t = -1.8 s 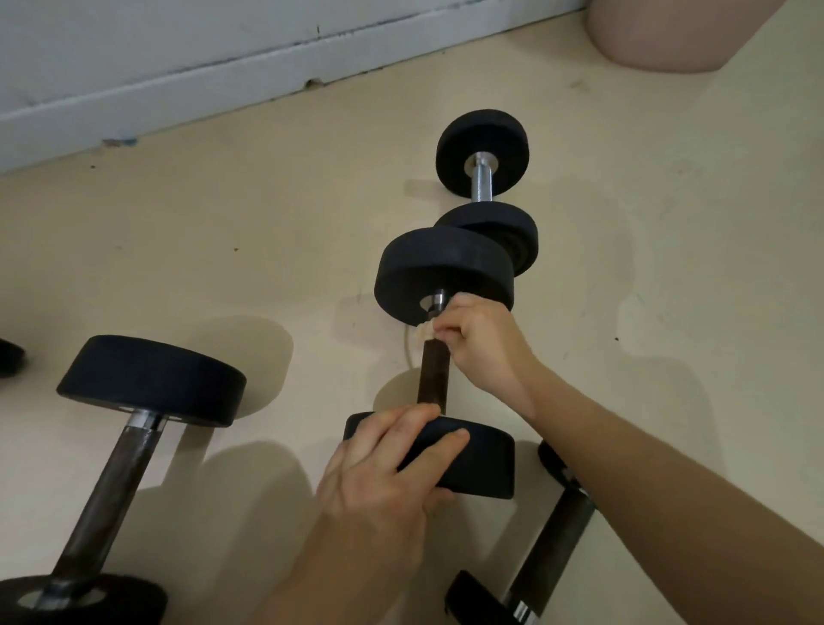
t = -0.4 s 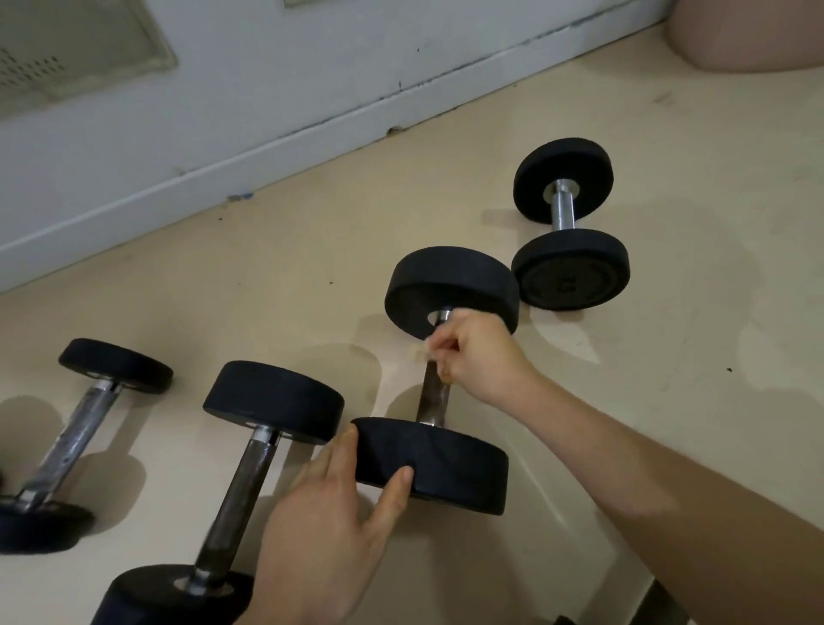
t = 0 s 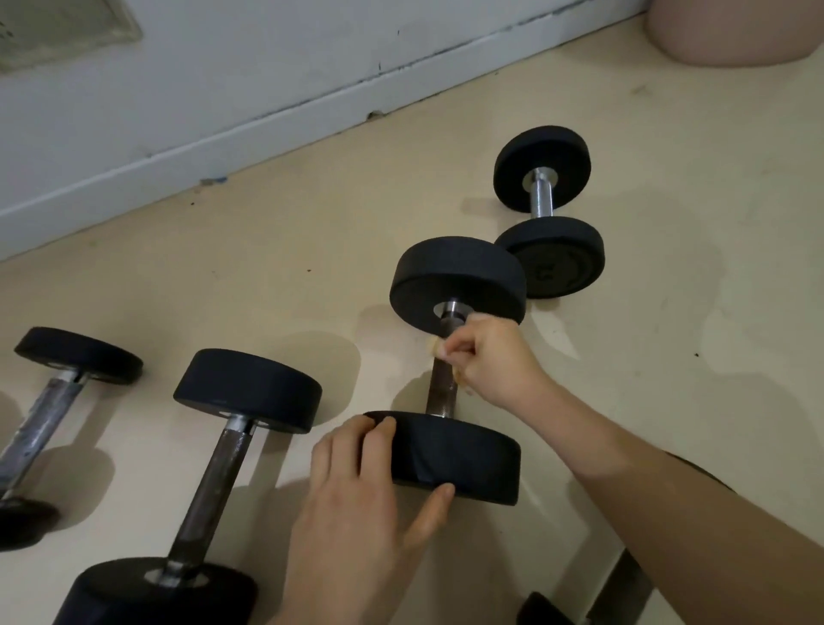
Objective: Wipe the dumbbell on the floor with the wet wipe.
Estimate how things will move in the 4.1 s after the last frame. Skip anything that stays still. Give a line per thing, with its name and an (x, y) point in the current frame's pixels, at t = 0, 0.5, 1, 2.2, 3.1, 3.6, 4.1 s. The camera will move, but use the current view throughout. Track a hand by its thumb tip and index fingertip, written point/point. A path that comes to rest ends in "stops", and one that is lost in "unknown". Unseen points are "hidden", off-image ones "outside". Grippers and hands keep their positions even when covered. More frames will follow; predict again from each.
stained wet wipe: (438, 348) (471, 326) (487, 336) (511, 396) (584, 442) (657, 442) (705, 504)
large black dumbbell with dark handle: (444, 376) (484, 375) (504, 378) (554, 402) (628, 452) (690, 511) (755, 564)
left hand: (449, 488)/(398, 433) (494, 507)/(475, 442) (473, 521)/(499, 423) (528, 498)/(514, 430) (598, 612)/(603, 515) outside/(676, 586) outside
right hand: (447, 353)/(437, 353) (486, 336)/(477, 332) (505, 360)/(489, 353) (532, 403)/(510, 397) (596, 447)/(584, 440) (661, 455)/(644, 445) (710, 501)/(688, 495)

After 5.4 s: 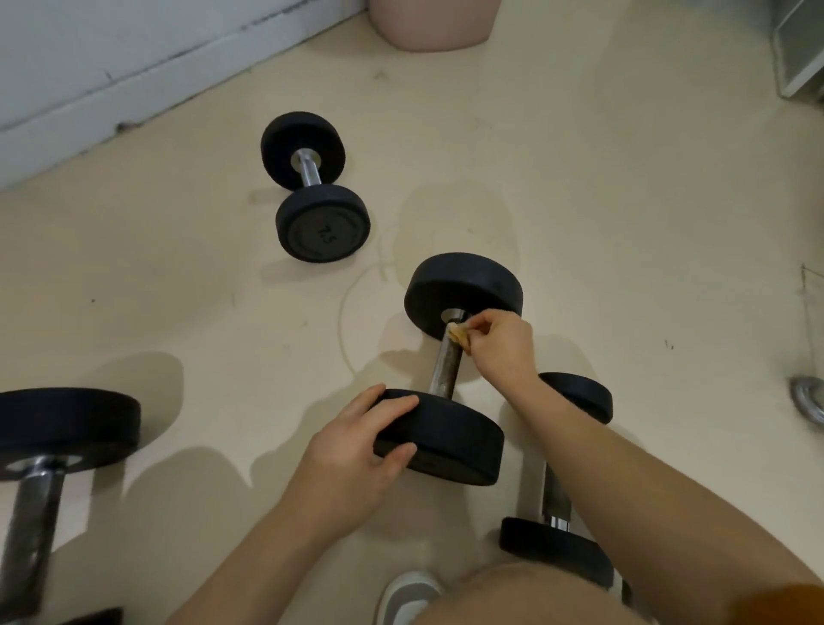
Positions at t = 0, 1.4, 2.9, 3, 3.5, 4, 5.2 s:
stained wet wipe: (457, 335) (257, 162) (272, 328) (266, 325) (214, 354) (233, 337) (256, 348)
large black dumbbell with dark handle: (448, 365) (432, 356) stops
small black dumbbell with chrome handle: (310, 177) (310, 177) (249, 345) (241, 343) (208, 340) (222, 342) (239, 338)
left hand: (414, 442)/(424, 391) (238, 158)/(237, 164) (230, 418)/(250, 398) (224, 427)/(247, 405) (184, 438)/(207, 386) (210, 435)/(232, 382) (225, 416)/(238, 379)
right hand: (468, 328)/(463, 326) (271, 168)/(274, 145) (274, 323)/(270, 316) (269, 315)/(265, 308) (219, 355)/(215, 351) (240, 330)/(236, 324) (257, 337)/(256, 334)

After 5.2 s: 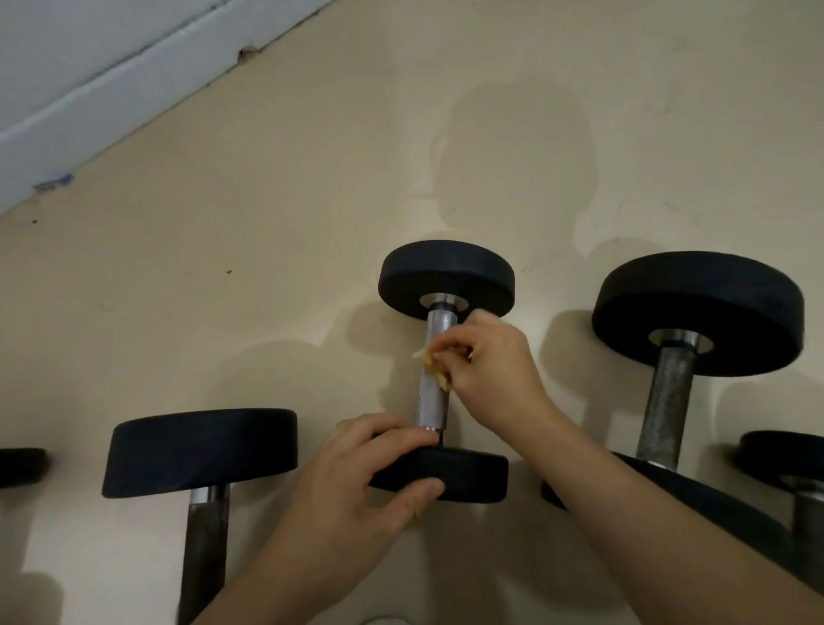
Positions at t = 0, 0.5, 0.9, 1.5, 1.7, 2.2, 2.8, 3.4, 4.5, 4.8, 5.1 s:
stained wet wipe: (431, 365) (441, 404) (466, 361) (480, 323) (484, 342) (484, 324) (529, 362) (582, 380) (593, 364) (586, 335) (579, 371)
small black dumbbell with chrome handle: (436, 369) (456, 370) (473, 377) (469, 376) (469, 376) (478, 376) (518, 382) (575, 392) (575, 392) (583, 393) (584, 392)
left hand: (440, 492)/(444, 432) (445, 489)/(444, 431) (472, 492)/(485, 445) (491, 341)/(482, 330) (480, 327)/(479, 322) (481, 320)/(482, 320) (520, 358)/(522, 350) (572, 377)/(581, 374) (579, 424)/(596, 421) (615, 508)/(611, 458) (617, 505)/(614, 457)
right hand: (434, 352)/(430, 346) (440, 391)/(432, 389) (472, 344)/(467, 341) (488, 334)/(483, 311) (498, 348)/(495, 317) (449, 499)/(467, 451) (506, 494)/(507, 463) (578, 393)/(573, 357) (606, 359)/(604, 357) (596, 334)/(590, 325) (589, 375)/(585, 374)

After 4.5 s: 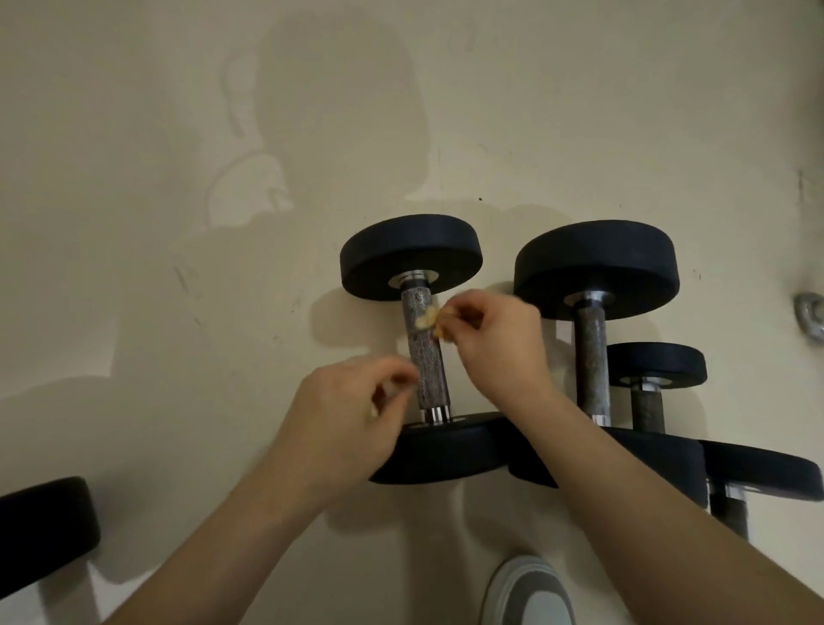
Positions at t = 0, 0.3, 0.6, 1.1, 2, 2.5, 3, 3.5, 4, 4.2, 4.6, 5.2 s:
stained wet wipe: (429, 320) (418, 292) (416, 331) (427, 346) (400, 346) (386, 345) (355, 351) (357, 306) (230, 435) (194, 350) (227, 351) (203, 328)
small black dumbbell with chrome handle: (426, 348) (424, 351) (424, 350) (430, 351) (427, 342) (403, 358) (363, 365) (342, 368) (210, 379) (187, 388) (226, 382) (181, 397)
left hand: (417, 387)/(432, 379) (454, 463)/(449, 413) (456, 460)/(451, 410) (447, 472)/(455, 428) (421, 485)/(462, 433) (368, 487)/(399, 438) (340, 522)/(319, 475) (317, 501)/(336, 450) (206, 546)/(189, 469) (184, 550)/(159, 478) (287, 501)/(249, 467) (227, 534)/(220, 462)
right hand: (439, 311)/(437, 310) (426, 288)/(421, 280) (426, 332)/(422, 332) (433, 338)/(432, 339) (417, 406)/(405, 411) (396, 340)/(383, 341) (371, 341)/(360, 339) (366, 296)/(355, 292) (236, 431)/(220, 427) (200, 339)/(183, 335) (234, 341)/(219, 342) (217, 316)/(199, 318)

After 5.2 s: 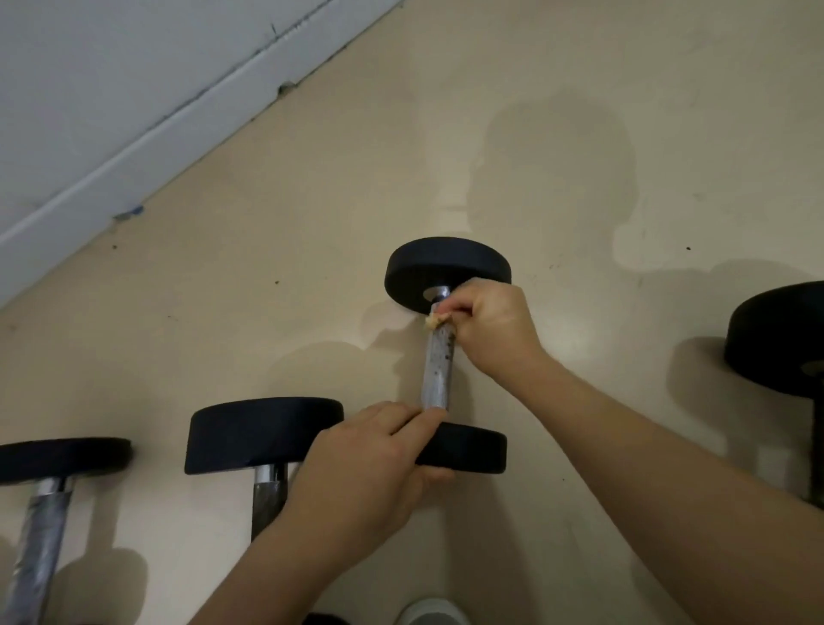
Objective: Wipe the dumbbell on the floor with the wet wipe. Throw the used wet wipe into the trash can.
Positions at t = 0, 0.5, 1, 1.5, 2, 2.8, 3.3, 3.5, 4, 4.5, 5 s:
stained wet wipe: (436, 320) (405, 404) (450, 190) hidden hidden hidden hidden hidden hidden outside hidden
small black dumbbell with chrome handle: (438, 357) (421, 348) (485, 225) (485, 225) (485, 225) hidden hidden hidden hidden hidden hidden
left hand: (447, 467)/(440, 417) (392, 442)/(405, 394) (438, 161)/(437, 211) unknown
right hand: (447, 313)/(435, 312) (406, 396)/(391, 398) (447, 197)/(444, 220) unknown

